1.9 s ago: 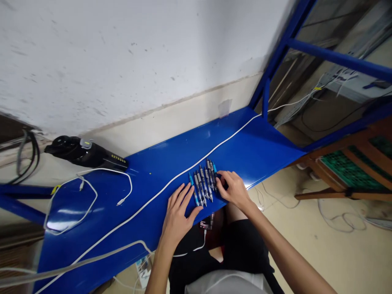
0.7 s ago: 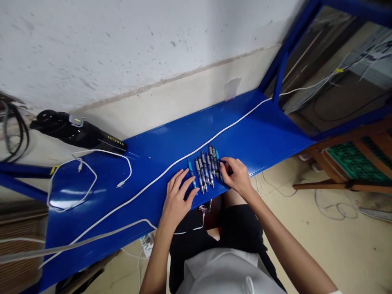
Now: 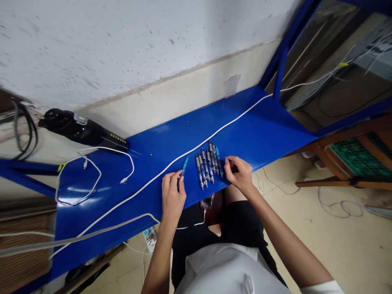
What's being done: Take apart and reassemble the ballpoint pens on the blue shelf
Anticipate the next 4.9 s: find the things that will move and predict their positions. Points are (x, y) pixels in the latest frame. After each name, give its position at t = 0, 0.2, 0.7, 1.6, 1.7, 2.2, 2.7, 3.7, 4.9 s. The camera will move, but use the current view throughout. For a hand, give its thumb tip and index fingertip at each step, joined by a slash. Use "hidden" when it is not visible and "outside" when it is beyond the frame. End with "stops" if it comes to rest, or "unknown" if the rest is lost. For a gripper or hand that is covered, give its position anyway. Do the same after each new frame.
light blue ballpoint pen: (183, 171) (182, 173) (183, 194) (189, 183) (189, 178) (190, 180) (190, 182) (190, 187) (184, 181)
left hand: (182, 179)/(184, 171) (181, 179)/(183, 170) (180, 201)/(182, 193) (192, 186)/(195, 179) (187, 183)/(192, 176) (184, 183)/(188, 175) (185, 182)/(187, 181) (194, 184)/(192, 186) (186, 183)/(186, 180)
right hand: (227, 162)/(224, 161) (227, 162)/(225, 161) (232, 178)/(229, 175) (201, 189)/(195, 179) (203, 184)/(196, 176) (204, 182)/(197, 179) (204, 184)/(198, 180) (205, 186)/(199, 183) (208, 183)/(196, 177)

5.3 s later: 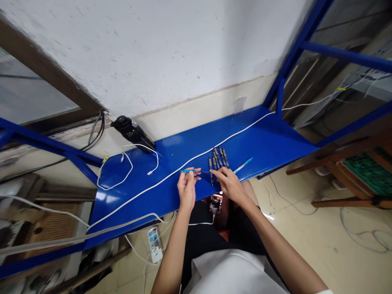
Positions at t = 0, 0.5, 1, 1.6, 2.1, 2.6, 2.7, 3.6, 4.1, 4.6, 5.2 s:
light blue ballpoint pen: (191, 171) (201, 173) (205, 179) (199, 175) (195, 172) (196, 174) (197, 175) (199, 174) (199, 174) (197, 175) (204, 171)
left hand: (192, 171)/(193, 169) (202, 175)/(202, 171) (210, 180)/(210, 177) (201, 175)/(202, 175) (194, 176)/(198, 177) (197, 177)/(198, 177) (197, 177)/(198, 177) (199, 177)/(201, 178) (198, 177)/(201, 175) (197, 177)/(200, 177) (204, 172)/(206, 171)
right hand: (220, 177)/(209, 170) (218, 178)/(210, 171) (213, 181)/(210, 178) (221, 197)/(221, 195) (221, 217)/(218, 214) (217, 208)/(221, 199) (212, 204)/(221, 196) unknown

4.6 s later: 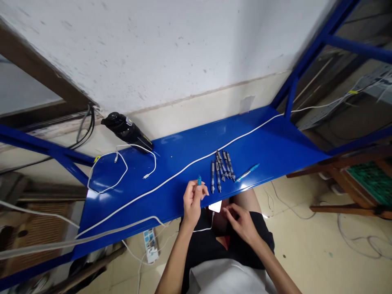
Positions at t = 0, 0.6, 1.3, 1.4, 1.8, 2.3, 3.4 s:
light blue ballpoint pen: (199, 183) (207, 180) (205, 178) (206, 179) stops
left hand: (200, 186)/(203, 185) (208, 180)/(210, 179) (205, 179)/(206, 176) (205, 179)/(206, 176) (205, 179)/(205, 176) (205, 179)/(206, 177) (207, 182)/(207, 179)
right hand: (225, 209)/(225, 213) (219, 187)/(213, 184) (222, 183)/(221, 190) (221, 183)/(220, 187) (221, 184)/(220, 186) (221, 184)/(220, 190) (220, 188)/(219, 188)

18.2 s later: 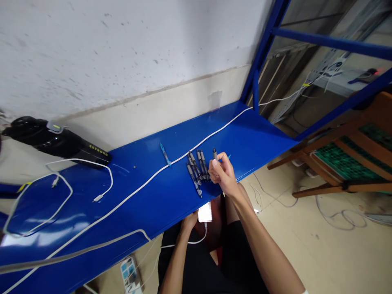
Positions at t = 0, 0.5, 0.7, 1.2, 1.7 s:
black and clear ballpoint pen: (216, 158) (213, 160) (210, 162) (187, 185) (172, 181)
right hand: (214, 160)/(217, 165) (214, 160)/(208, 168) (211, 163)/(207, 172) (191, 188)/(193, 200) (197, 188)/(192, 184)

